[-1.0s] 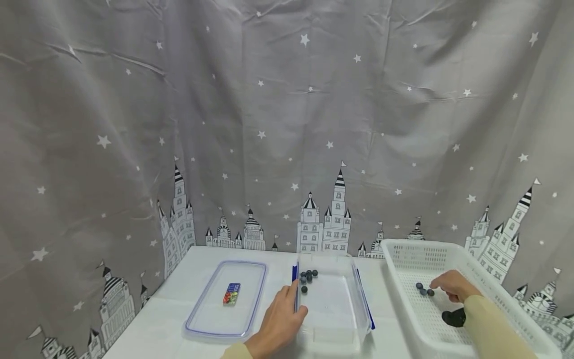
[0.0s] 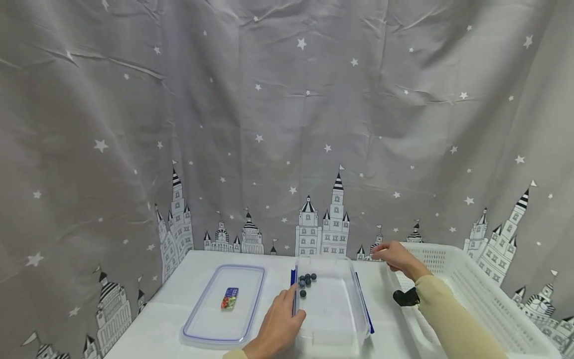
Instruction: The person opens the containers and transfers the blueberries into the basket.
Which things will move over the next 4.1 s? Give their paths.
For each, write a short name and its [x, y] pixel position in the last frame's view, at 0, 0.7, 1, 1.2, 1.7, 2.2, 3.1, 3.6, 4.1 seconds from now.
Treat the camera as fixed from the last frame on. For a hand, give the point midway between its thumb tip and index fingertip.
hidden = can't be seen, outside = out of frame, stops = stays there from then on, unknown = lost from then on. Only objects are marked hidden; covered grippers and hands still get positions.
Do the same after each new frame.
right hand: [359, 254] [329, 256] [318, 259] [311, 261] [300, 270] [297, 279] [296, 288] stops

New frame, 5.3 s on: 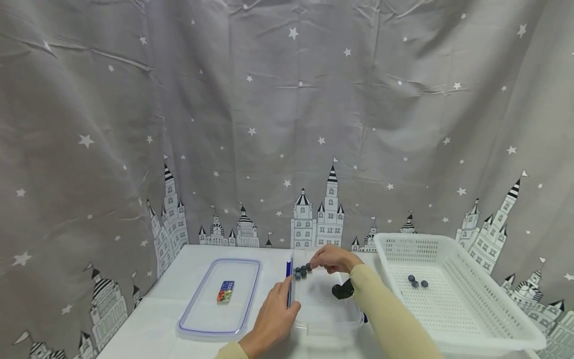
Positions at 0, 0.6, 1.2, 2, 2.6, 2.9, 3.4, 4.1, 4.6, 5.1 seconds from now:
blueberry: [309, 266] [322, 256] [342, 248] [376, 243] [402, 255] [409, 269] [417, 287] [417, 293] stops
right hand: [300, 265] [313, 256] [333, 248] [366, 243] [392, 257] [400, 272] [412, 286] [413, 290] [395, 274] [365, 254]

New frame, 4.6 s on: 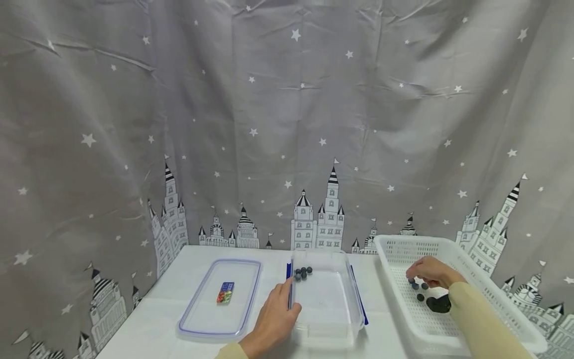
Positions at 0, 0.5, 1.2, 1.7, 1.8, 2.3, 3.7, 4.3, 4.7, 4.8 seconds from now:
right hand: [396, 276] [366, 255] [327, 255] [308, 260] [306, 261] [300, 268] [298, 278] [299, 278] stops

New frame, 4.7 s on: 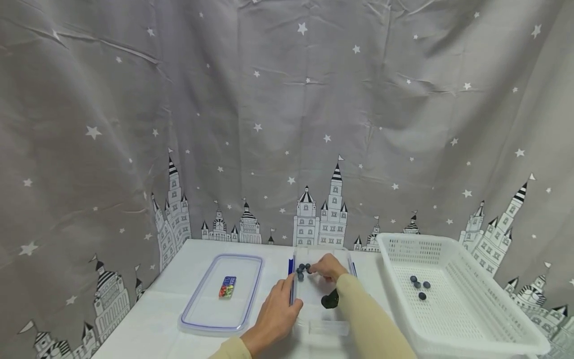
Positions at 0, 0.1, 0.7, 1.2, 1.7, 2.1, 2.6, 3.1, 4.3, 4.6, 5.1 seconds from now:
blueberry: [309, 270] [310, 268] [313, 260] [326, 253] [344, 250] [361, 250] [381, 250] [397, 256] [412, 285] stops
right hand: [301, 272] [302, 270] [305, 261] [316, 253] [336, 252] [353, 251] [372, 252] [386, 256] [405, 285] stops

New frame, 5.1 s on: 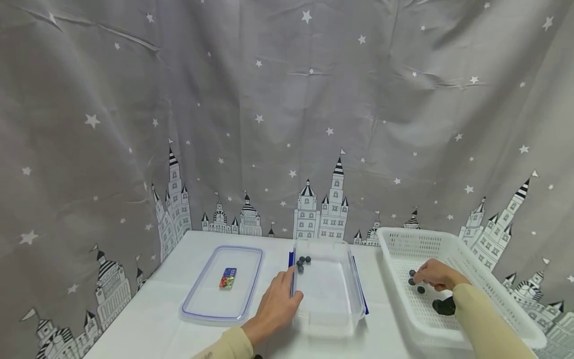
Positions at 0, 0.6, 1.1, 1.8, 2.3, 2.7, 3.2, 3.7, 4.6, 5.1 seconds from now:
blueberry: [412, 281] [409, 295] stops
right hand: [404, 281] [388, 260] [369, 244] [341, 245] [323, 248] [311, 251] [303, 255] [296, 261] [295, 270] [294, 271]

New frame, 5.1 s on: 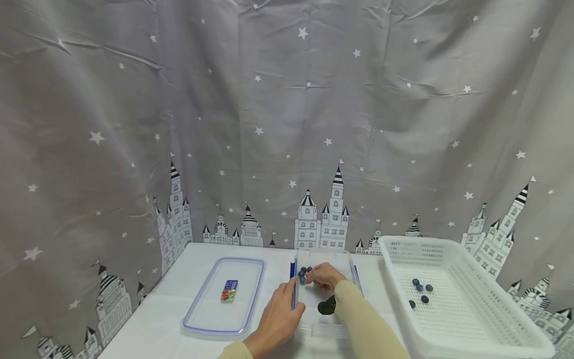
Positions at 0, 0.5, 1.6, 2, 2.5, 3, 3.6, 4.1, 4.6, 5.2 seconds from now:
blueberry: [302, 280] [303, 280] [304, 280] [309, 276] [317, 267] [330, 261] [355, 257] [379, 258] [406, 263] [417, 282]
right hand: [296, 281] [297, 280] [297, 281] [301, 278] [307, 267] [320, 261] [349, 258] [369, 259] [394, 264] [408, 283]

